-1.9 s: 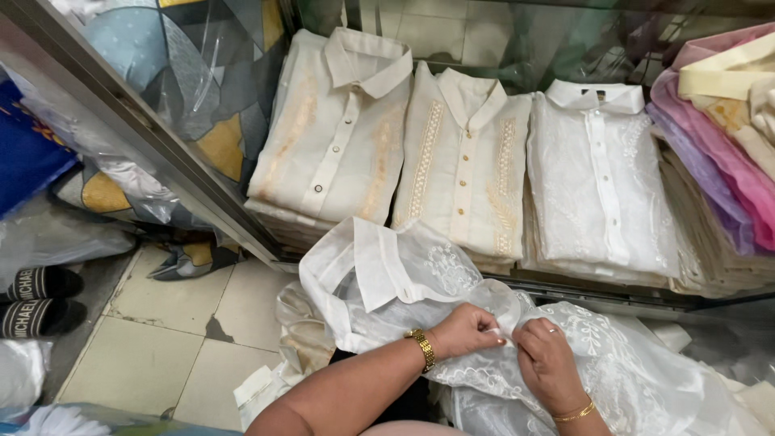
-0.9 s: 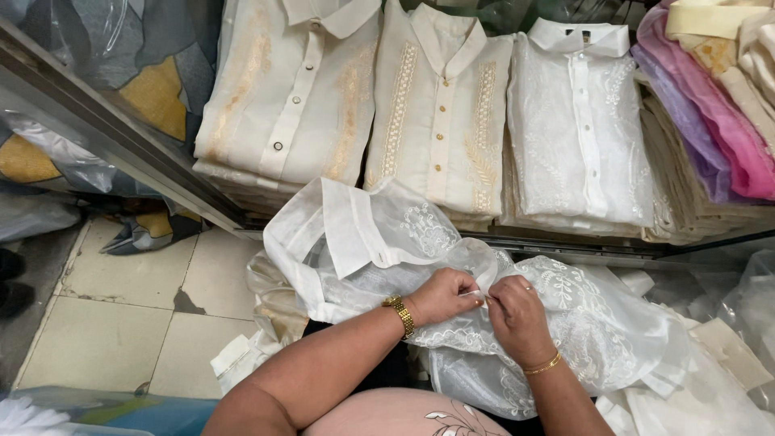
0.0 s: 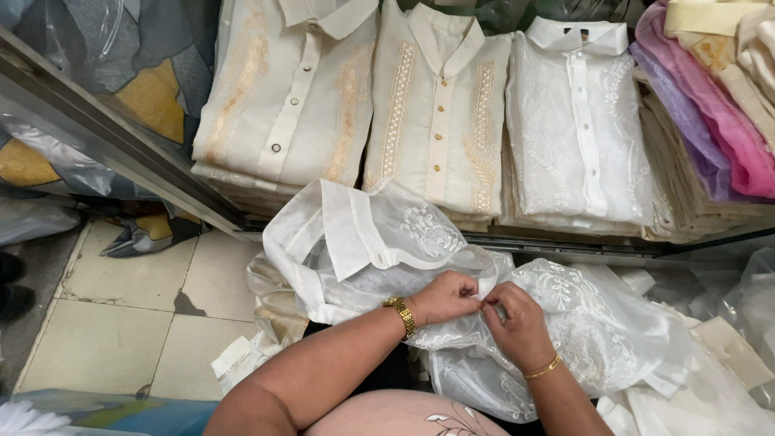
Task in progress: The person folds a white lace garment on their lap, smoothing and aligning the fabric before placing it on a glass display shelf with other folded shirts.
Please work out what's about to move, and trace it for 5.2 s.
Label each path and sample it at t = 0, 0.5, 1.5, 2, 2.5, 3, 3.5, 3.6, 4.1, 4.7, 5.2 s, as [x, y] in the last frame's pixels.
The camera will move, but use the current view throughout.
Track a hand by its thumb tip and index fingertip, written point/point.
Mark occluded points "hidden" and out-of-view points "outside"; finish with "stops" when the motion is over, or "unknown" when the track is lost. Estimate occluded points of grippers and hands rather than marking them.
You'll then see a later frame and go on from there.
sheer white embroidered shirt: [496, 311] [498, 311] [492, 279] [584, 327] [538, 331] [537, 325] [532, 319] [531, 319] [532, 318] [530, 316] [537, 321]
left hand: [484, 312]/[470, 313] [484, 301]/[475, 306] [475, 324]/[490, 310] [467, 344]/[489, 324] [492, 337]/[497, 334] [494, 326]/[493, 321] [492, 324]/[489, 319] [491, 325]/[488, 319] [488, 325]/[487, 319] [485, 321]/[481, 324] [488, 319]/[498, 296]
right hand: [487, 311]/[491, 311] [501, 325]/[496, 317] [608, 289]/[609, 269] unknown

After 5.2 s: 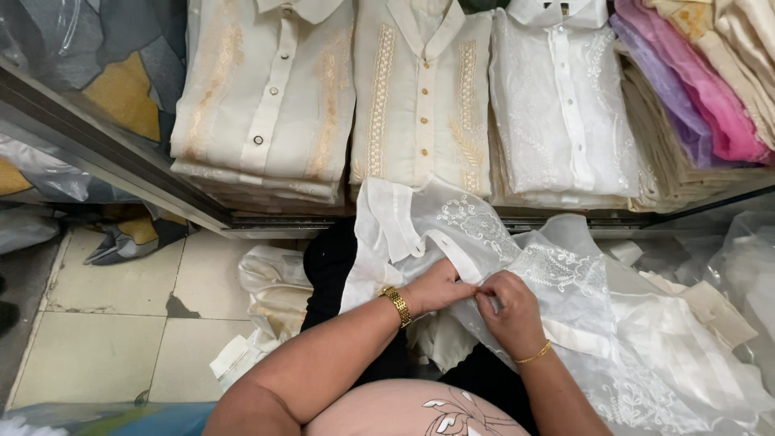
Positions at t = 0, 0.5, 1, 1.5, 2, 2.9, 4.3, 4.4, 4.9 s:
sheer white embroidered shirt: [529, 294] [529, 294] [532, 294] [547, 302] [536, 300] [543, 312] stops
left hand: [481, 296]/[490, 273] [474, 304]/[486, 280] [480, 302]/[484, 294] [457, 313]/[465, 310] [455, 314]/[460, 308] [456, 283]/[457, 281] [452, 289]/[449, 289] [452, 290]/[450, 290] [455, 288]/[444, 294]
right hand: [477, 298]/[482, 299] [481, 299]/[486, 300] [478, 327]/[487, 283] [542, 364]/[551, 312] [464, 290]/[459, 256] [461, 280]/[461, 282] [458, 287]/[453, 287] [460, 288]/[453, 289] [460, 292]/[462, 292]

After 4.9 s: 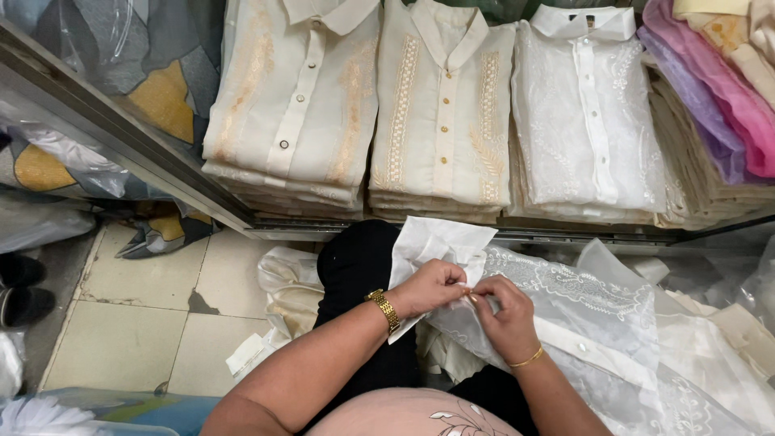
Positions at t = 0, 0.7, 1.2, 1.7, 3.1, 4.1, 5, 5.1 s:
sheer white embroidered shirt: [562, 327] [569, 325] [549, 333] [555, 331] [525, 316] [529, 320] stops
left hand: [472, 298]/[460, 303] [479, 320]/[479, 308] [448, 255]/[432, 203] [440, 257]/[447, 235] [381, 268]/[380, 249] [415, 292]/[420, 290] [420, 295]/[421, 298] [418, 298]/[418, 302]
right hand: [476, 301]/[478, 302] [486, 268]/[487, 267] [572, 292]/[564, 281] [637, 304]/[628, 280] [427, 254]/[429, 254] [425, 286]/[430, 289] [428, 293]/[420, 294] [426, 296]/[420, 296]

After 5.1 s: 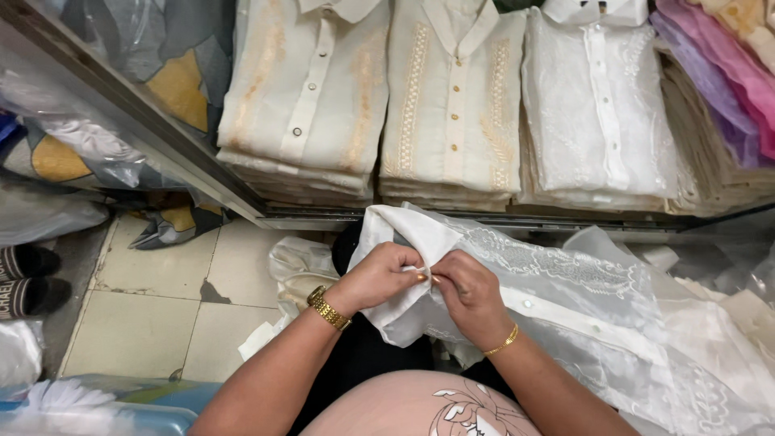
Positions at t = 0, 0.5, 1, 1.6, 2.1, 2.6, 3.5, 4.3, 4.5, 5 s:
sheer white embroidered shirt: [539, 305] [539, 308] [524, 306] [525, 308] [505, 326] [512, 322] [588, 169] [489, 304] [486, 298] [477, 299]
left hand: [426, 282]/[426, 286] [424, 284]/[425, 290] [363, 274]/[363, 247] [383, 251]/[392, 241] [336, 290]/[346, 283] [383, 245]/[400, 217] [354, 84]/[353, 99] [298, 317]/[319, 295] [415, 341]/[423, 313] [378, 311]/[384, 275]
right hand: [435, 279]/[429, 279] [428, 285]/[432, 284] [547, 272]/[545, 250] [588, 282]/[599, 294] [612, 389]/[618, 387] [620, 377]/[622, 378] unknown

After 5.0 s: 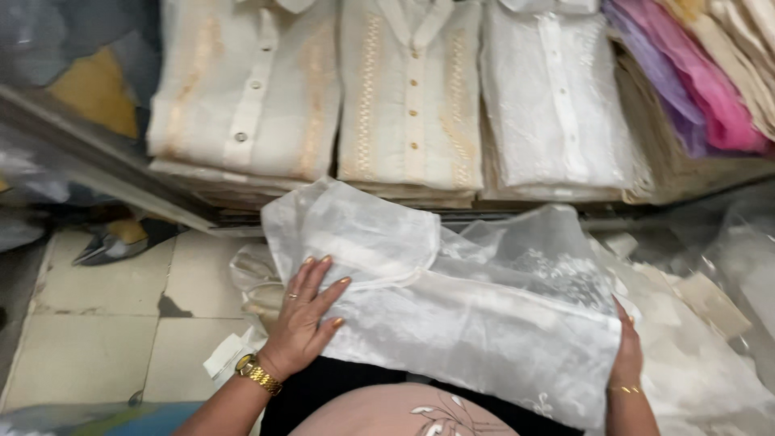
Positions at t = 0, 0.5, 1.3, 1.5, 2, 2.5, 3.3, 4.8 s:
left hand: [344, 325]/[348, 287] [407, 364]/[422, 325] [405, 361]/[418, 315] [400, 339]/[414, 308] [415, 342]/[411, 301] [357, 383]/[379, 369] [382, 357]/[394, 321] [430, 296]/[438, 279]
right hand: [624, 323]/[613, 300] [495, 249]/[490, 234] [550, 244]/[557, 157] [635, 292]/[649, 220] [679, 360]/[682, 345] [585, 350]/[557, 326] [648, 419]/[655, 394] [550, 234]/[558, 238]

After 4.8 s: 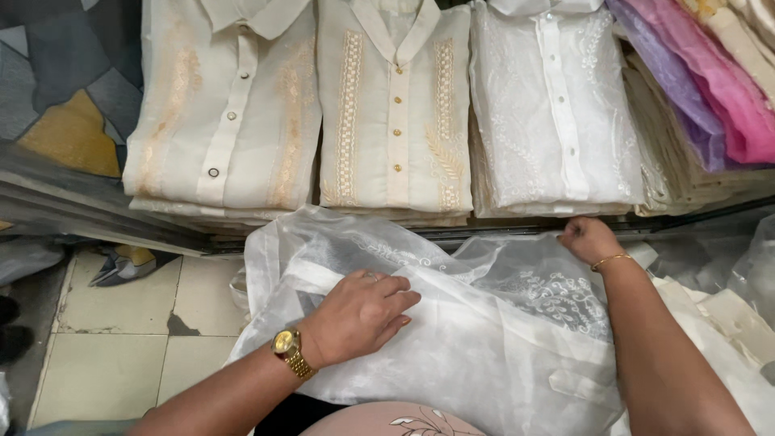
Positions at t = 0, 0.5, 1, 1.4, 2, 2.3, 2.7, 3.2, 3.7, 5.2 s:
sheer white embroidered shirt: [436, 315] [437, 323] [431, 329] [437, 326] [438, 323] [439, 315] [441, 331] [444, 349] [437, 340] [439, 326]
left hand: [409, 326]/[417, 307] [453, 315]/[463, 301] [504, 275]/[514, 263] [530, 276]/[527, 273] [423, 233]/[410, 226] [306, 206]/[295, 211] [257, 287]/[255, 264] [276, 435]/[295, 400] outside [316, 363]/[317, 310]
right hand: [552, 243]/[561, 247] [538, 294]/[525, 282] [535, 278]/[531, 275] [613, 285]/[620, 282] [659, 283]/[667, 286] [744, 311]/[764, 318] [767, 424]/[766, 409] [710, 405]/[715, 377] [379, 398]/[364, 346] [399, 323]/[389, 311]

